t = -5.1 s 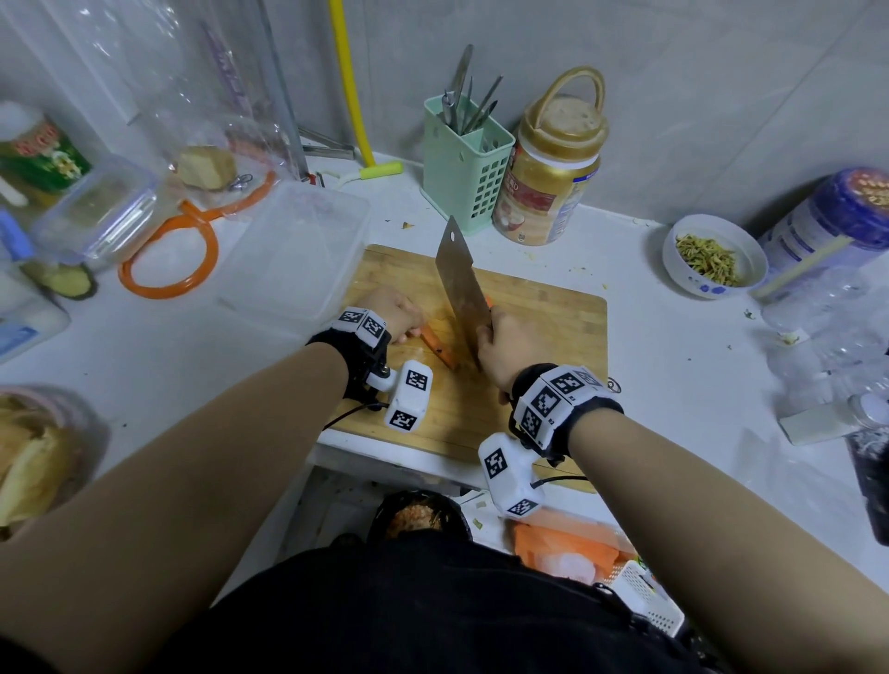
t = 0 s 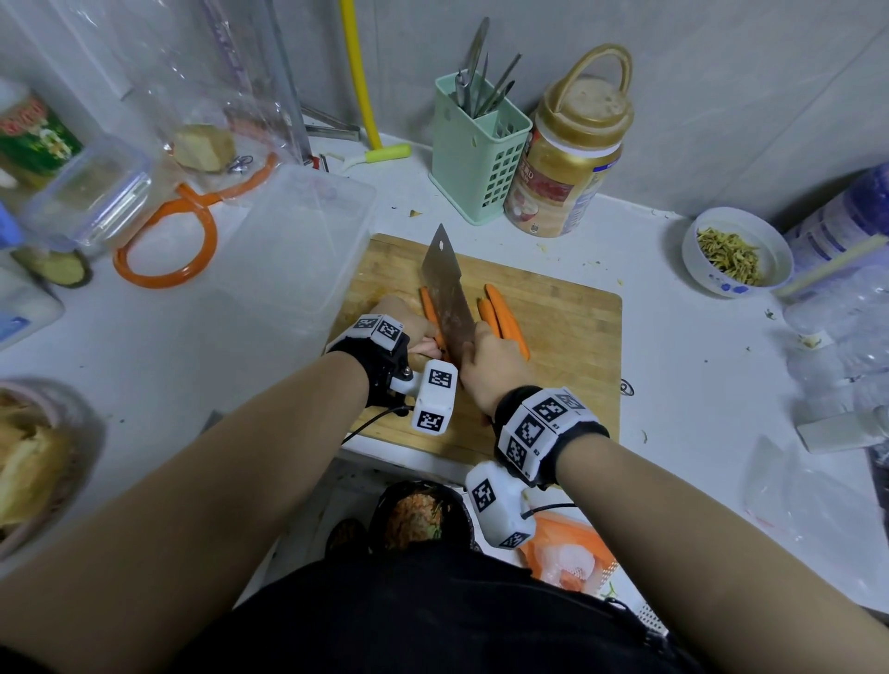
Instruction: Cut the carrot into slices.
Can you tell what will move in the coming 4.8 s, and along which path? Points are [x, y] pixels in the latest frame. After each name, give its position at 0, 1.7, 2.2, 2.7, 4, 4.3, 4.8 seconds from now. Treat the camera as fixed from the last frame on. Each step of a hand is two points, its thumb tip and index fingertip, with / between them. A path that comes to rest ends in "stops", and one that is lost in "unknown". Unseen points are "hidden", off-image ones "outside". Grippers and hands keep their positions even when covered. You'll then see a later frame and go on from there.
steel cleaver: [447, 289] [444, 287] [440, 285] [436, 275] [415, 248] [417, 248] [426, 260]
right hand: [469, 341]/[470, 336] [468, 336]/[467, 333] [468, 331]/[464, 326] [464, 322]/[462, 321] [438, 301]/[438, 302] [441, 299]/[443, 301] [456, 299]/[456, 303]

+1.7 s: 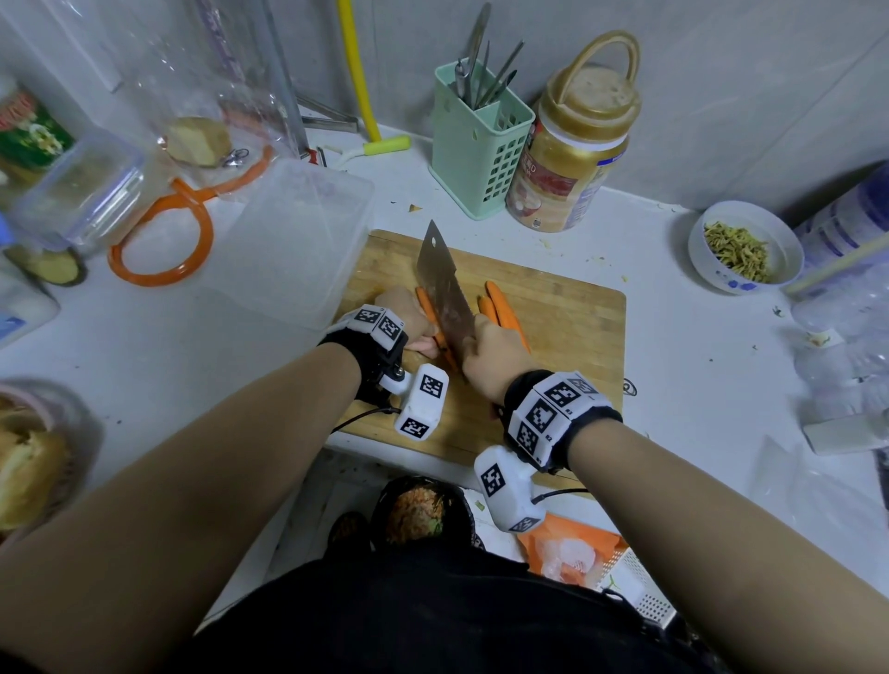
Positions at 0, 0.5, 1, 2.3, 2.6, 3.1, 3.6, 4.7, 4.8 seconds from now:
steel cleaver: [443, 286] [438, 284] [435, 274] [413, 246] [416, 246] [424, 258] [441, 285] [429, 272] [429, 272]
long carrot piece: hidden [432, 323] hidden [422, 306] [423, 309] stops
right hand: [467, 337]/[466, 333] [467, 332]/[463, 326] [463, 322]/[461, 321] [437, 300]/[438, 301] [440, 298]/[442, 301] [455, 298]/[455, 303] [474, 326]/[474, 316] [456, 327]/[457, 326] [454, 325]/[457, 325]

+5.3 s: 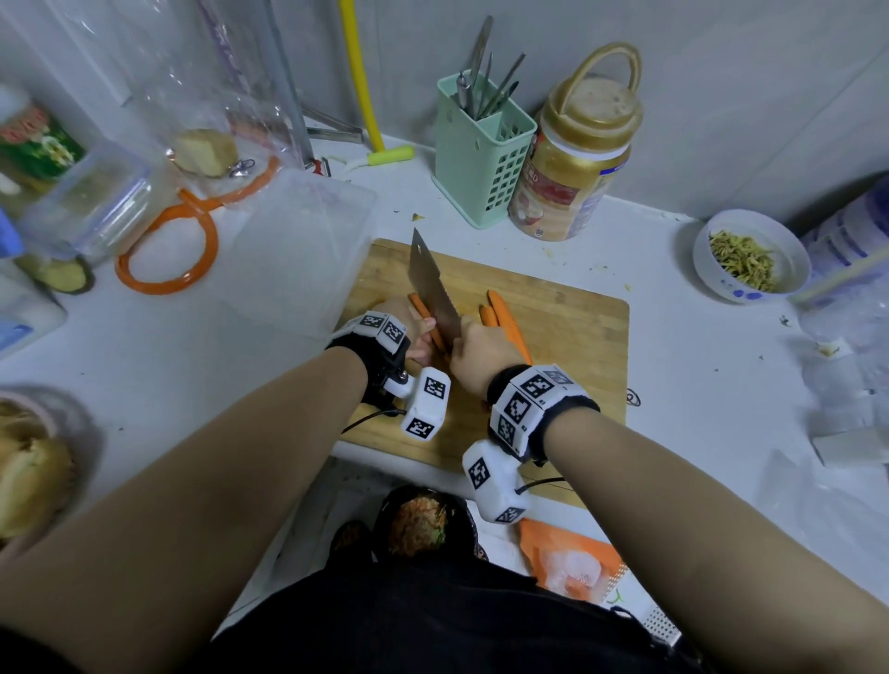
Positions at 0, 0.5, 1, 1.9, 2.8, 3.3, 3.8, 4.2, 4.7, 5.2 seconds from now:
steel cleaver: [432, 286] [499, 289] [505, 308] [478, 308] [501, 309] [496, 301] [494, 299] [479, 295] [480, 287] [444, 285]
long carrot piece: [429, 324] [439, 334] [440, 325] [401, 320] [422, 323] [428, 334] [430, 348] [432, 350] [430, 349] [447, 344]
carrot strip: hidden [443, 318] [454, 326] [461, 387] hidden hidden hidden [498, 309] stops
left hand: [433, 320]/[433, 337] [453, 313]/[434, 344] [446, 347]/[423, 352] [405, 332]/[389, 347] [413, 338]/[403, 335] [429, 356]/[412, 339] [439, 349]/[430, 337] [446, 347]/[439, 334] [446, 339]/[445, 335] [451, 335]/[458, 329]
right hand: [457, 340]/[457, 334] [514, 338]/[512, 346] [526, 349]/[524, 357] [494, 350]/[492, 348] [512, 348]/[512, 348] [509, 343]/[506, 347] [505, 340]/[501, 346] [496, 340]/[501, 344] [501, 331]/[506, 331] [480, 337]/[482, 334]

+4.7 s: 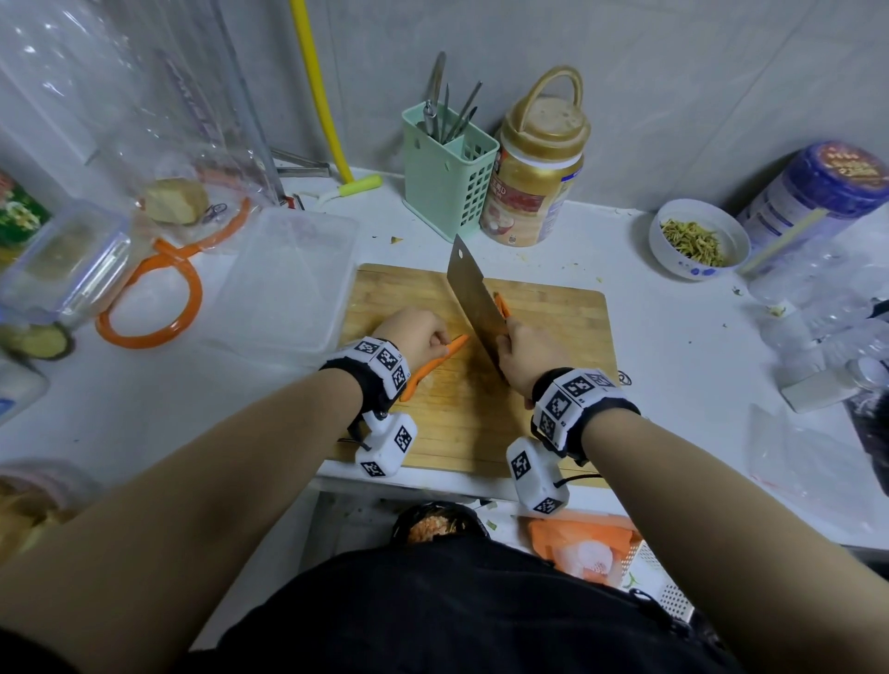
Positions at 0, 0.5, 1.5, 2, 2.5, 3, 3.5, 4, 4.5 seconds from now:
steel cleaver: [474, 295] [441, 298] [435, 294] [443, 293] [441, 299] [443, 300] [434, 299] [426, 298] [442, 299]
right hand: [501, 333]/[504, 333] [483, 342]/[482, 339] [480, 350]/[474, 340] [485, 339]/[484, 333] [486, 346]/[484, 336] [487, 346]/[485, 340] [482, 349]/[476, 344] [475, 352]/[468, 345] [477, 341]/[480, 343]

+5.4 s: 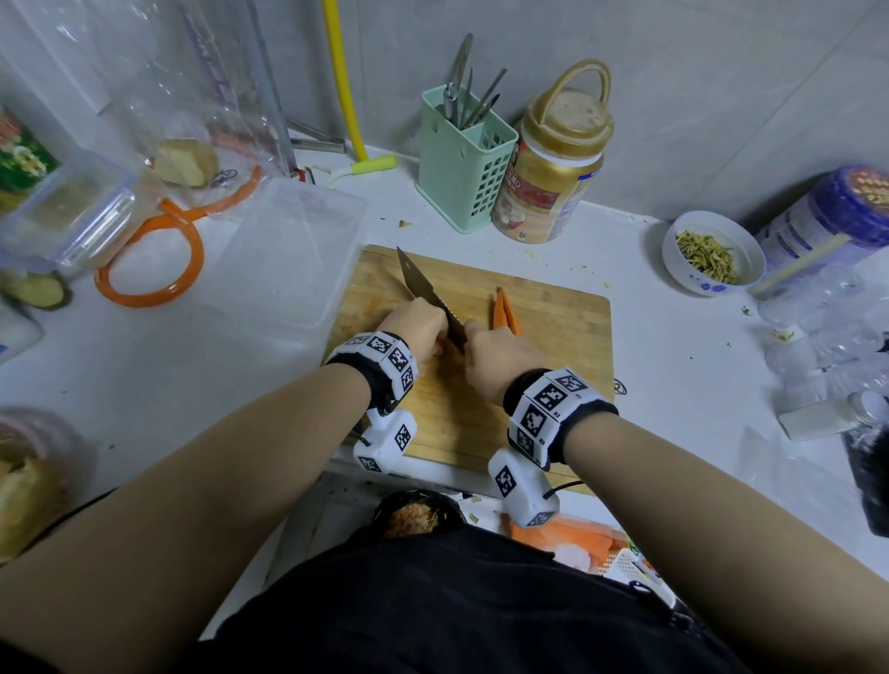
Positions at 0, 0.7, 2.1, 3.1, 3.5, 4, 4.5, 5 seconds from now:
steel cleaver: [428, 293] [424, 288] [461, 289] [445, 293] [457, 288] [456, 291] [454, 293] [448, 297]
left hand: [435, 340]/[436, 340] [434, 343]/[438, 346] [417, 341]/[410, 346] [427, 357]/[410, 353] [427, 356]/[418, 336] [425, 346]/[418, 343] [422, 342]/[417, 338] [398, 325]/[389, 330]
right hand: [471, 346]/[468, 340] [465, 350]/[462, 338] [484, 333]/[486, 336] [470, 340]/[472, 342] [479, 333]/[479, 333] [479, 335]/[481, 338] stops

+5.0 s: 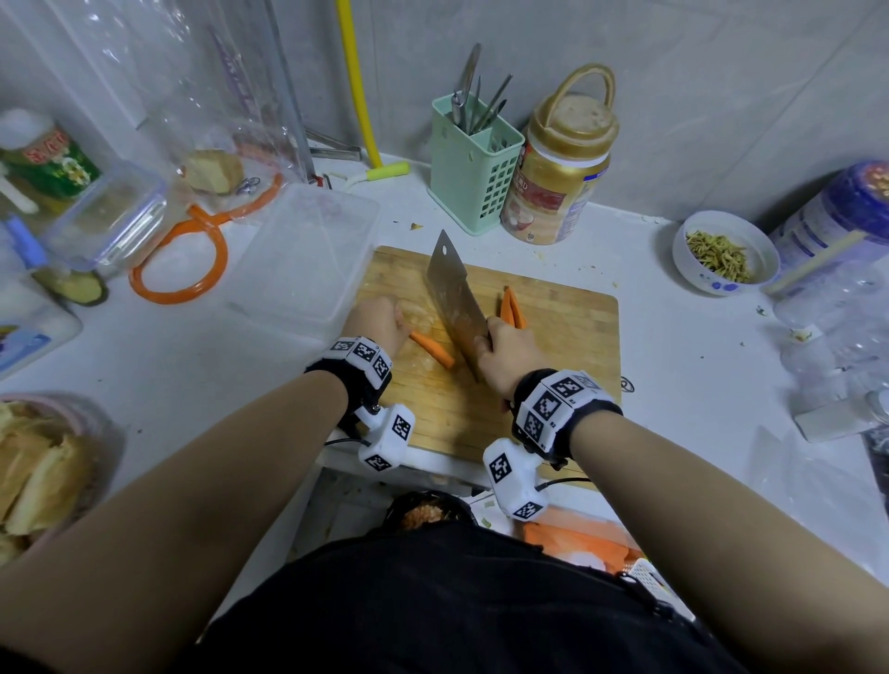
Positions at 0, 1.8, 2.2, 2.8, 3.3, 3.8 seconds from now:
steel cleaver: [454, 293] [418, 298] [412, 291] [416, 302] [488, 280] [520, 275]
long carrot piece: [426, 345] [427, 345] [425, 343] [429, 348] [441, 346] [475, 337]
left hand: [407, 322]/[399, 327] [420, 336]/[417, 331] [412, 336]/[409, 335] [420, 345]/[409, 345] [433, 332]/[441, 326] [474, 330]/[468, 331]
right hand: [478, 333]/[482, 339] [455, 343]/[452, 350] [443, 337]/[442, 344] [456, 349]/[458, 349] [506, 327]/[505, 333] [541, 318]/[539, 333]

